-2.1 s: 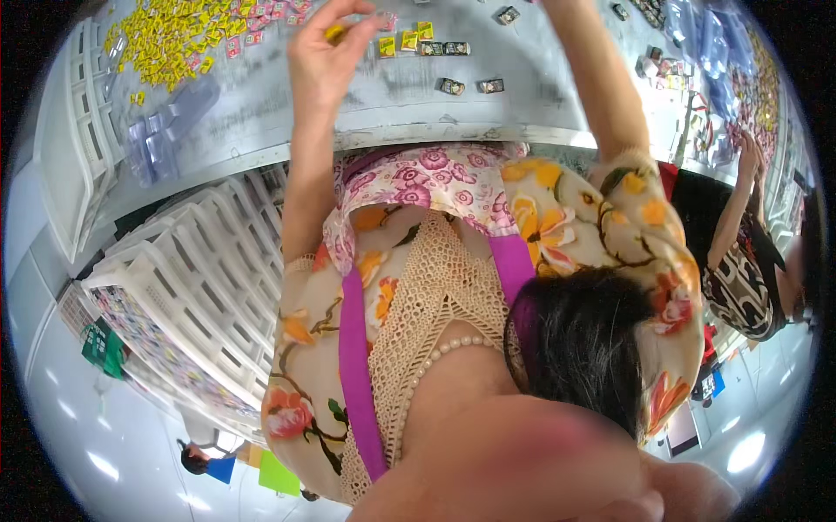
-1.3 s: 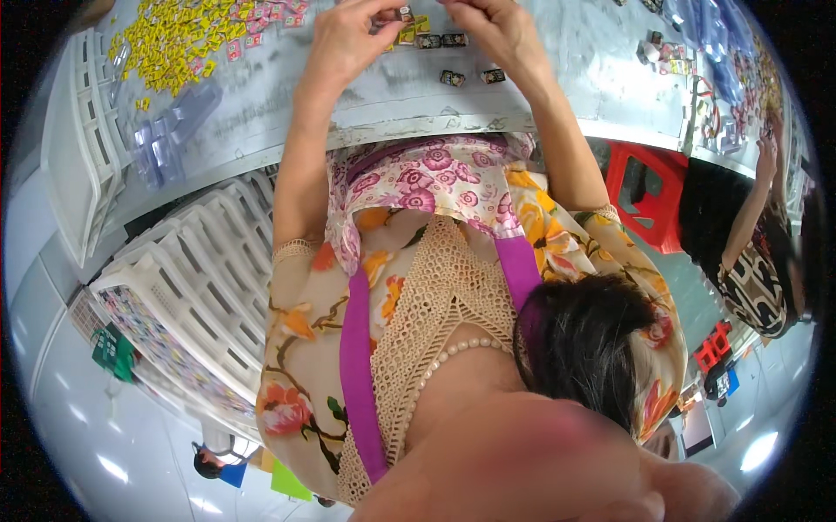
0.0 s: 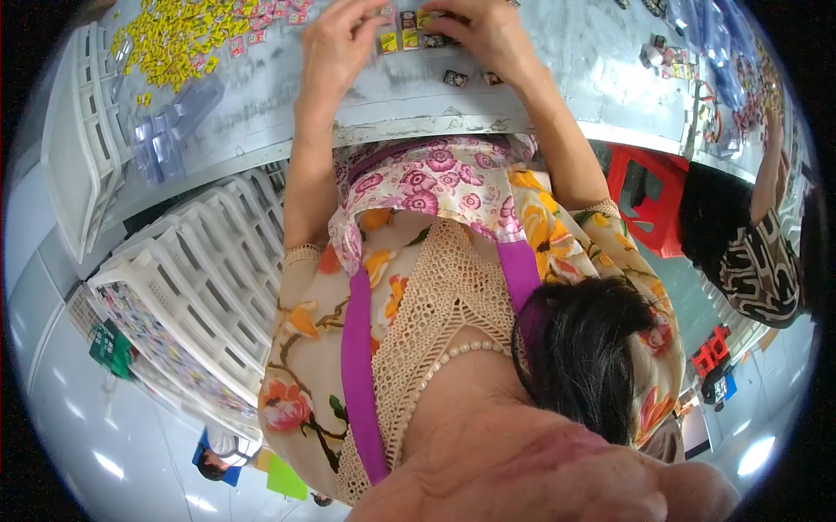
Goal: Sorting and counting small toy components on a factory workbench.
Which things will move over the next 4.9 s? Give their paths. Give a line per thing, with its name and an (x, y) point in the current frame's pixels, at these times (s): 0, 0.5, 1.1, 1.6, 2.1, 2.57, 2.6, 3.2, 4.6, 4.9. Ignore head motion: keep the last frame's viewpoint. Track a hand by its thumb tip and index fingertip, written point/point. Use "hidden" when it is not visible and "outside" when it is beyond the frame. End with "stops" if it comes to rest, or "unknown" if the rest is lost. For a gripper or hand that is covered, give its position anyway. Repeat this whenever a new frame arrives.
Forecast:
yellow toy tile: hidden hidden hidden (338, 19) (391, 17) hidden hidden hidden hidden hidden
pink toy tile: (388, 13) (385, 18) (384, 18) (369, 18) (444, 17) hidden hidden hidden hidden hidden
left hand: (384, 22)/(390, 5) (374, 18)/(368, 10) (370, 13)/outside (369, 28)/(366, 18) (420, 22)/(417, 0) (413, 29)/(416, 14) (414, 29)/(417, 14) (400, 35)/(400, 14) (394, 31)/(398, 10) (391, 34)/(397, 14)
right hand: (433, 22)/(433, 10) (469, 6)/(463, 2) (465, 5)/(459, 4) (474, 6)/(472, 0) (449, 34)/(446, 16) (445, 44)/(438, 28) (445, 44)/(438, 28) (416, 50)/(422, 36) (429, 44)/(424, 35) (420, 45)/(416, 38)

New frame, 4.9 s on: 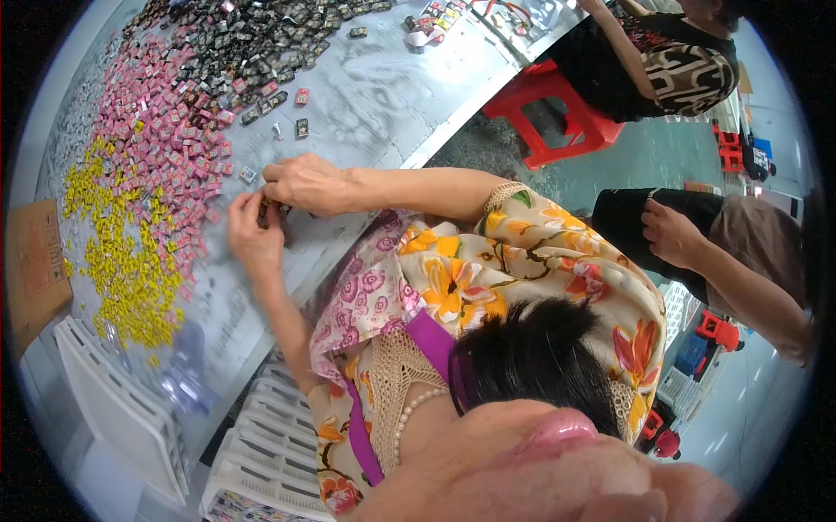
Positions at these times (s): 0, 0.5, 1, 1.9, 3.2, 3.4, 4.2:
yellow toy tile: hidden (236, 242) (255, 238) hidden hidden hidden hidden
yellow toy tile: (263, 234) (263, 234) (263, 234) (263, 234) (263, 234) (263, 234) (277, 243)
black toy tile: (298, 183) (298, 183) (297, 184) hidden (288, 186) (284, 197) hidden
left hand: (269, 207)/(259, 191) (249, 227)/(236, 210) (280, 223)/(271, 206) (279, 223)/(271, 205) (283, 221)/(278, 218) (251, 228)/(243, 213) (266, 226)/(259, 210)
right hand: (289, 200)/(283, 198) (318, 161)/(294, 139) (308, 188)/(293, 178) (300, 196)/(283, 188) (296, 179)/(294, 171) (292, 188)/(291, 183) (295, 198)/(287, 192)

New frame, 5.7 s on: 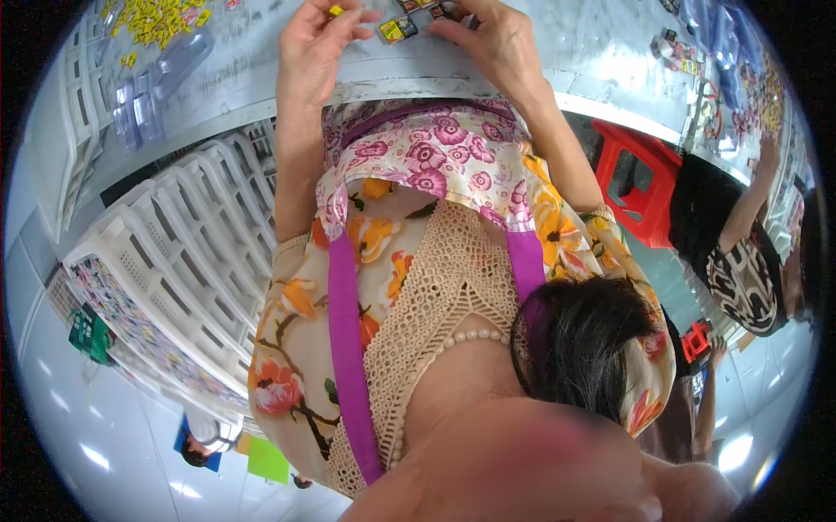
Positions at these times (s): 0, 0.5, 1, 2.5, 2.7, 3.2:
yellow toy tile: (336, 10) (357, 19) (361, 21) (377, 3) outside outside
left hand: (344, 12)/outside (368, 23)/(369, 7) (373, 22)/(374, 4) (378, 14)/outside outside outside
right hand: (440, 26)/outside (437, 26)/(438, 7) (454, 19)/(457, 3) outside outside outside

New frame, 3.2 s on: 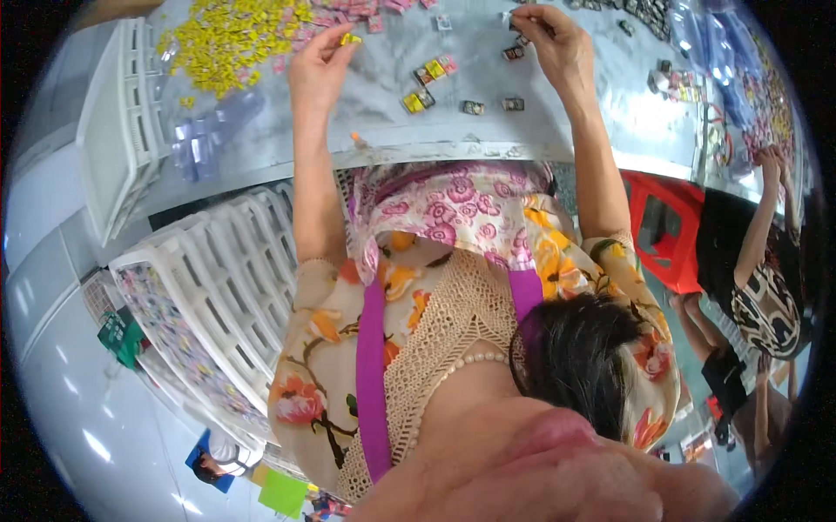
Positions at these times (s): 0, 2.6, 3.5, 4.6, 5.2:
black toy tile: (473, 107) (473, 107) (473, 107) (473, 107) (467, 75)
pale blue toy tile: hidden hidden (464, 71) (438, 81) (445, 83)
left hand: (353, 43)/(348, 25) (440, 85)/(438, 70) (462, 74)/(460, 63) (430, 97)/(439, 79) (439, 92)/(437, 80)

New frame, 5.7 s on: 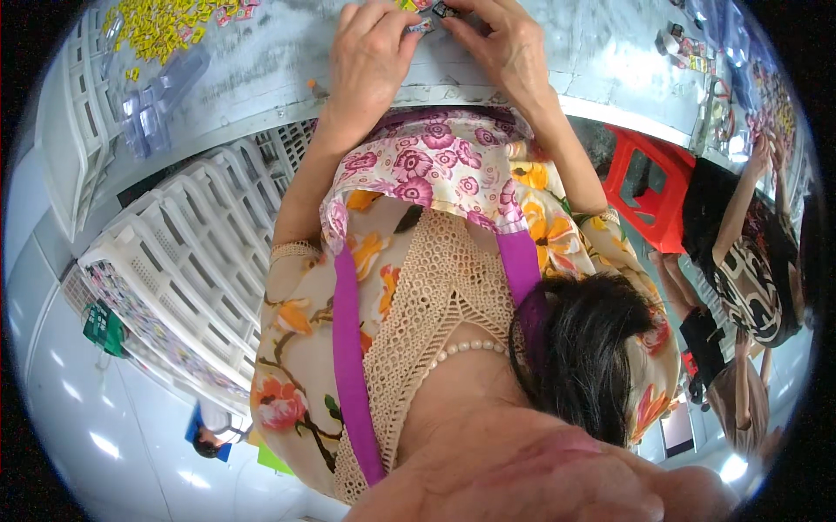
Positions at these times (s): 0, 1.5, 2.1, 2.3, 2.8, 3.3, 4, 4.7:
black toy tile: (443, 9) (431, 15) (417, 26) (403, 28) (395, 31) stops
black toy tile: (503, 47) (503, 47) (503, 47) (503, 47) (503, 47) (498, 9) stops
pale blue toy tile: (421, 25) (413, 33) (387, 38) stops
left hand: (415, 33)/(413, 18) (402, 32)/(404, 19) (382, 39)/(386, 22) (374, 41)/(361, 11) (385, 47)/outside outside outside (426, 23)/(415, 10)
right hand: (454, 24)/(455, 4) (448, 26)/(448, 9) (446, 39)/(436, 21) (443, 45)/(422, 21) (490, 31)/(488, 0) (505, 20)/(508, 8) (500, 15)/(506, 1) (497, 13)/outside

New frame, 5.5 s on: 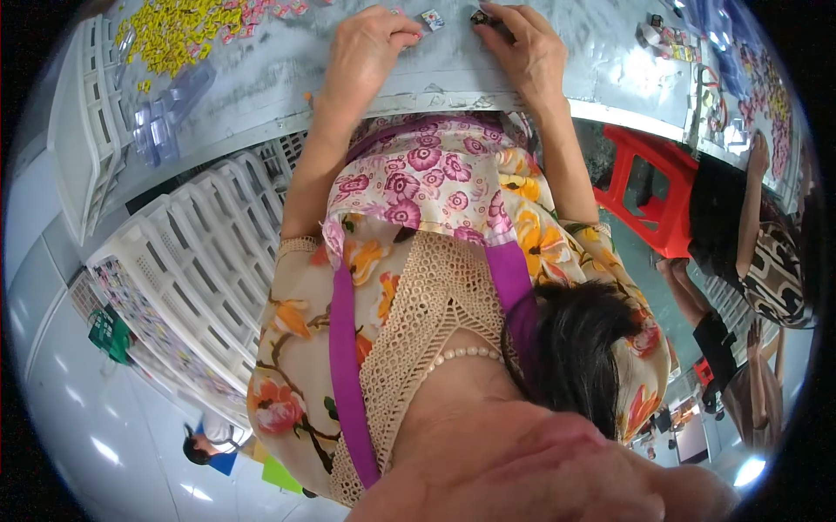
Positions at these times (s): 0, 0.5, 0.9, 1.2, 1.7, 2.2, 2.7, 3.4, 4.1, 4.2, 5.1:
black toy tile: (479, 17) (489, 23) (480, 26) (466, 28) (464, 31) (464, 31) hidden hidden hidden hidden hidden
pink toy tile: (418, 31) (392, 38) (392, 38) (392, 38) (392, 38) (392, 38) hidden hidden hidden hidden hidden
black toy tile: hidden hidden hidden hidden outside outside (424, 28) (405, 35) (409, 37) (413, 36) hidden
left hand: (408, 42)/(411, 26) (327, 23)/(329, 7) (417, 53)/(414, 28) (416, 60)/(412, 36) (298, 42)/(286, 27) (301, 58)/(296, 46) (397, 58)/(401, 41) (392, 56)/(391, 48) (396, 55)/(394, 37) stops
right hand: (486, 30)/(488, 12) (478, 34)/(487, 18) (472, 40)/(481, 20) (469, 41)/(471, 13) outside outside (437, 46)/(433, 29) (418, 47)/(417, 36) (435, 36)/(427, 19) (430, 40)/(419, 21) (430, 53)/(411, 30)

